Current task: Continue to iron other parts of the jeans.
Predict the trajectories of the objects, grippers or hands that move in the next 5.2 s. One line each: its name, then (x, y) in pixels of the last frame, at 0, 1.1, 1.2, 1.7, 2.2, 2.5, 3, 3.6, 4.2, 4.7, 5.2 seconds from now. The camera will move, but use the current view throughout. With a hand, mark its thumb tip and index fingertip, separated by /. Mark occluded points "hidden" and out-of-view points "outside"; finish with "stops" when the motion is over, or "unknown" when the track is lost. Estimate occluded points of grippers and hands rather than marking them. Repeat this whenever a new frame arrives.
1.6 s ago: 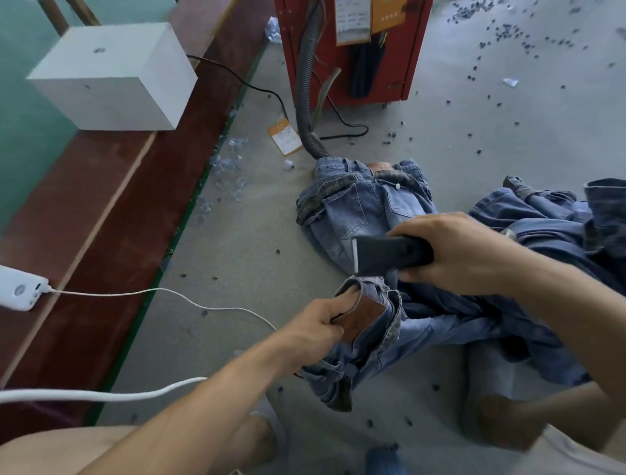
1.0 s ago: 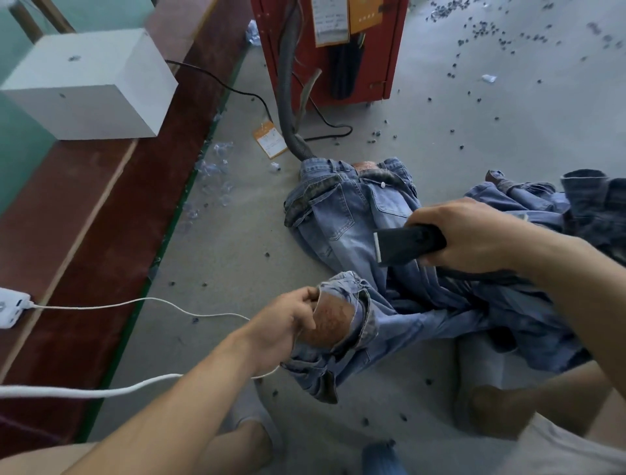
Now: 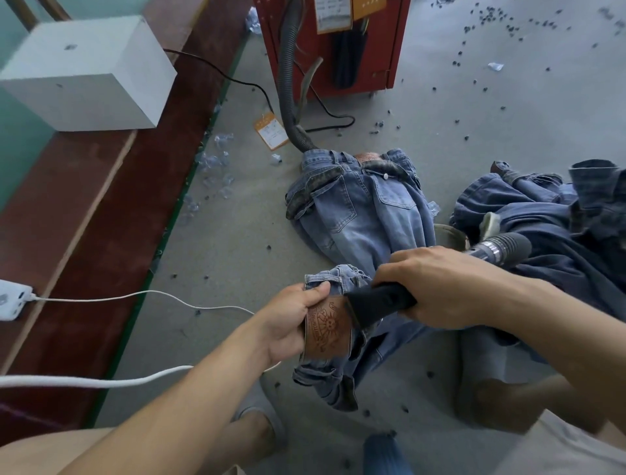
black handheld thread trimmer with hose: (382, 303) (395, 249) (394, 252) (399, 249) (399, 256) (402, 251) (394, 273) (379, 265) (397, 237) (402, 245) (404, 250)
blue jeans with brown leather patch: (367, 339) (371, 332) (370, 333) (369, 333) (371, 315) (373, 305) (372, 313) (374, 312) (380, 305) stops
left hand: (330, 290)/(346, 293) (303, 301)/(288, 278) (299, 312)/(317, 304) (328, 329)/(321, 323) (317, 280)/(317, 278) (316, 256)/(318, 259) (324, 255)/(338, 254) (325, 261)/(338, 257) (329, 262)/(347, 261) (332, 265)/(352, 264) (328, 266)/(357, 263)
right hand: (397, 308)/(370, 290) (398, 265)/(388, 236) (399, 268)/(388, 237) (403, 265)/(394, 234) (404, 269)/(394, 242) (407, 266)/(399, 241) (395, 290)/(387, 261) (371, 280)/(400, 273) (391, 252)/(417, 250) (396, 262)/(420, 260) (400, 267)/(425, 264)

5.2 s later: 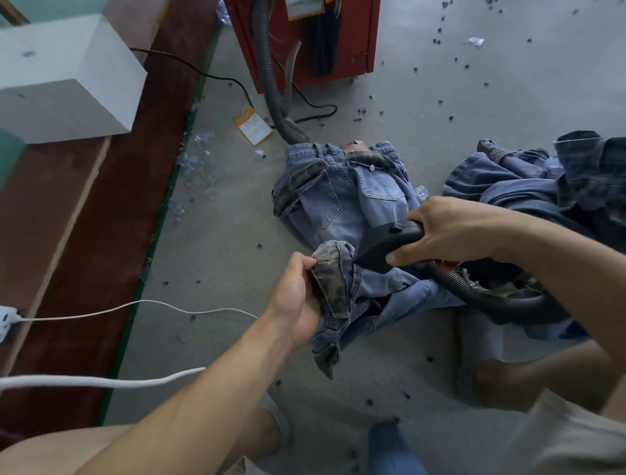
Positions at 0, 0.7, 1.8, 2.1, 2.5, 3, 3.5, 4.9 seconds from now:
black handheld thread trimmer with hose: (389, 241) (395, 216) (388, 254) (402, 233) (398, 230) (393, 247) (371, 286) (390, 266)
blue jeans with brown leather patch: (372, 298) (375, 295) (379, 299) (386, 298) (389, 299) (386, 304) (369, 319) (364, 303)
left hand: (315, 263)/(345, 257) (330, 260)/(322, 273) (330, 270)/(318, 280) (331, 271)/(319, 281) (333, 275)/(319, 284) (327, 265)/(316, 276) (324, 262)/(316, 271) (299, 318)/(292, 310)
right hand: (386, 259)/(411, 254) (391, 236)/(412, 229) (393, 263)/(401, 247) (404, 251)/(410, 234) (400, 251)/(402, 231) (397, 262)/(401, 244) (376, 299)/(369, 274) (401, 278)/(394, 261)

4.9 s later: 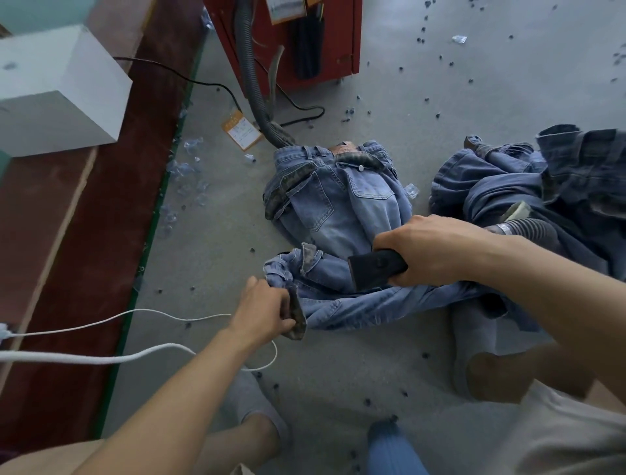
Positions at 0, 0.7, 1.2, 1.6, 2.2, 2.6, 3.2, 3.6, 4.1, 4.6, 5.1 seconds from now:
black handheld thread trimmer with hose: (379, 266) (380, 260) (355, 261) (355, 266) (351, 233) (350, 219) (363, 261) (368, 239) (360, 261) (353, 253) (355, 266)
blue jeans with brown leather patch: (357, 304) (352, 299) (345, 290) (350, 297) (360, 289) (365, 291) (368, 299) (364, 291) (367, 299) (368, 298) (371, 306)
left hand: (293, 321)/(285, 313) (284, 284)/(282, 300) (287, 245)/(307, 238) (295, 254)/(316, 246) (298, 253)/(330, 245) (307, 265)/(336, 259) (305, 263)/(322, 257) (327, 285)/(333, 256) (336, 303)/(342, 257) (326, 314)/(338, 271) (312, 313)/(326, 277)
right hand: (390, 277)/(382, 261) (389, 270)/(384, 254) (357, 276)/(356, 252) (356, 284)/(358, 257) (345, 249)/(367, 243) (344, 237)/(365, 232) (366, 283)/(380, 268) (367, 261)/(383, 248) (369, 281)/(383, 266) (355, 274)/(369, 261) (361, 285)/(363, 267)

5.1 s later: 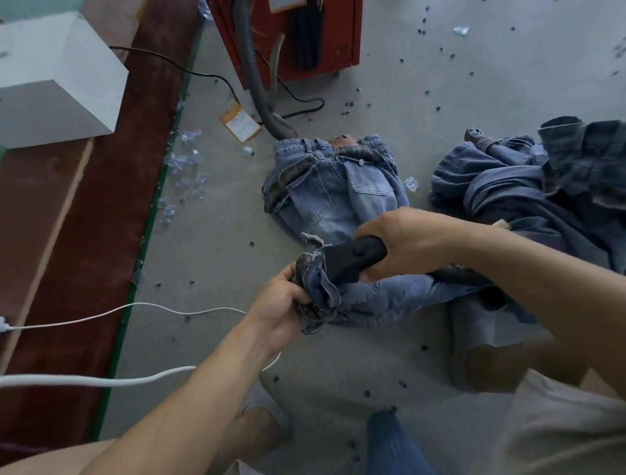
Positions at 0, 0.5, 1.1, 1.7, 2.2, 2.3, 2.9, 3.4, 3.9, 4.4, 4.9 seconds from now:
black handheld thread trimmer with hose: (356, 258) (350, 244) (372, 218) (373, 229) (381, 202) (384, 201) (404, 223) (395, 246) (394, 249) (400, 258) (386, 204)
blue jeans with brown leather patch: (372, 298) (371, 296) (359, 300) (363, 291) (348, 292) (358, 296) (360, 288) (356, 331) (356, 324) (348, 288) (346, 285)
left hand: (313, 305)/(327, 268) (313, 276)/(320, 267) (292, 304)/(293, 305) (311, 294)/(313, 262) (285, 287)/(291, 295) (311, 330)/(309, 333) (281, 331)/(286, 305) (305, 297)/(303, 313) (335, 310)/(335, 317) (302, 253)/(326, 265) (268, 233)/(284, 237)
right hand: (362, 276)/(364, 258) (353, 265)/(358, 248) (369, 236)/(377, 220) (377, 248)/(370, 226) (384, 222)/(383, 203) (385, 219)/(386, 200) (410, 238)/(405, 218) (399, 261)/(392, 240) (397, 267)/(390, 245) (411, 268)/(404, 255) (386, 222)/(385, 203)

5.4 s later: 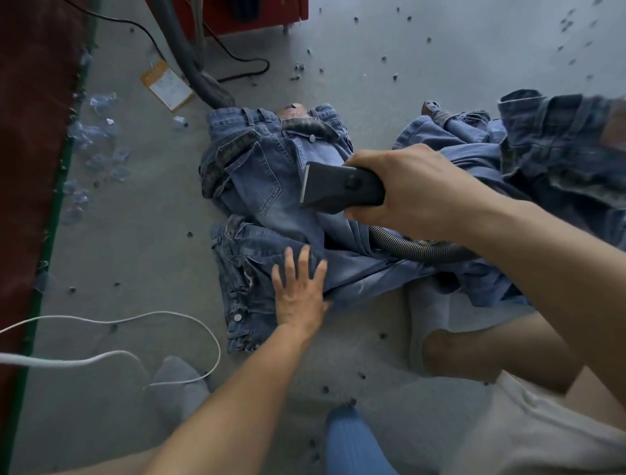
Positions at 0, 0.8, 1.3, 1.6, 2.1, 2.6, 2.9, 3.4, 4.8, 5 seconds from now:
black handheld thread trimmer with hose: (343, 188) (369, 196) (416, 219) (400, 242) (402, 258) (355, 196) (362, 165) (371, 152) (360, 204) (369, 162)
blue jeans with brown leather patch: (313, 274) (353, 319) (370, 308) (371, 314) (366, 317) (360, 326) (319, 292) (324, 252) (318, 268) (325, 260)
left hand: (329, 298)/(319, 261) (342, 316)/(334, 305) (350, 302)/(358, 273) (352, 304)/(359, 273) (348, 303)/(353, 283) (338, 345)/(299, 321) (269, 251)/(279, 269) (250, 266)/(265, 270) (308, 250)/(304, 242) (305, 212)/(297, 221)
right hand: (349, 206)/(347, 181) (374, 215)/(364, 191) (415, 214)/(398, 221) (405, 238)/(386, 244) (400, 258)/(384, 259) (365, 199)/(341, 185) (372, 175)/(341, 150) (378, 163)/(353, 138) (369, 209)/(343, 195) (370, 175)/(344, 153)

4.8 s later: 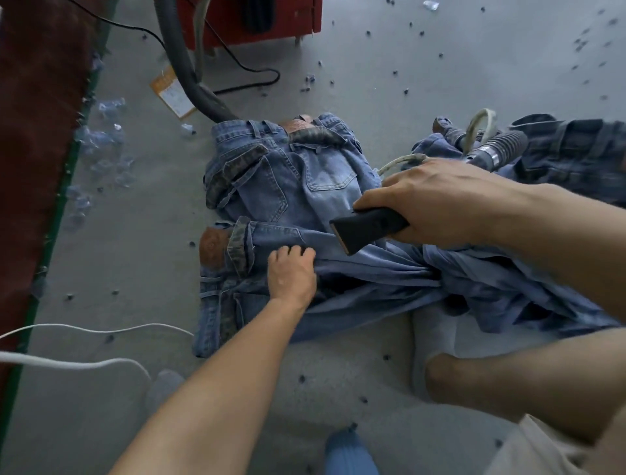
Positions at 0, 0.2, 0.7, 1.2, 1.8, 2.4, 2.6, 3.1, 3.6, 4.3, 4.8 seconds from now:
black handheld thread trimmer with hose: (372, 226) (383, 184) (377, 210) (375, 192) (378, 213) (258, 239) (280, 164) (304, 214) (271, 216) (296, 177) (278, 209)
blue jeans with brown leather patch: (323, 284) (331, 277) (328, 279) (326, 242) (330, 268) (317, 275) (305, 272) (323, 298) (324, 293) (324, 302) (336, 306)
left hand: (312, 265)/(309, 257) (312, 226)/(303, 236) (280, 351)/(234, 351) (182, 224)/(214, 227) (226, 250)/(241, 261) (196, 255)/(218, 245) (147, 233)/(195, 231) (128, 239)/(200, 245) (108, 211)/(207, 232) (233, 287)/(237, 285) (258, 255)/(275, 249)
right hand: (381, 232)/(353, 216) (384, 198)/(358, 173) (381, 221)/(352, 201) (381, 207)/(346, 181) (387, 217)/(366, 206) (262, 252)/(253, 229) (285, 194)/(278, 160) (315, 239)/(300, 211) (278, 244)/(259, 210) (305, 228)/(324, 214) (291, 261)/(296, 213)

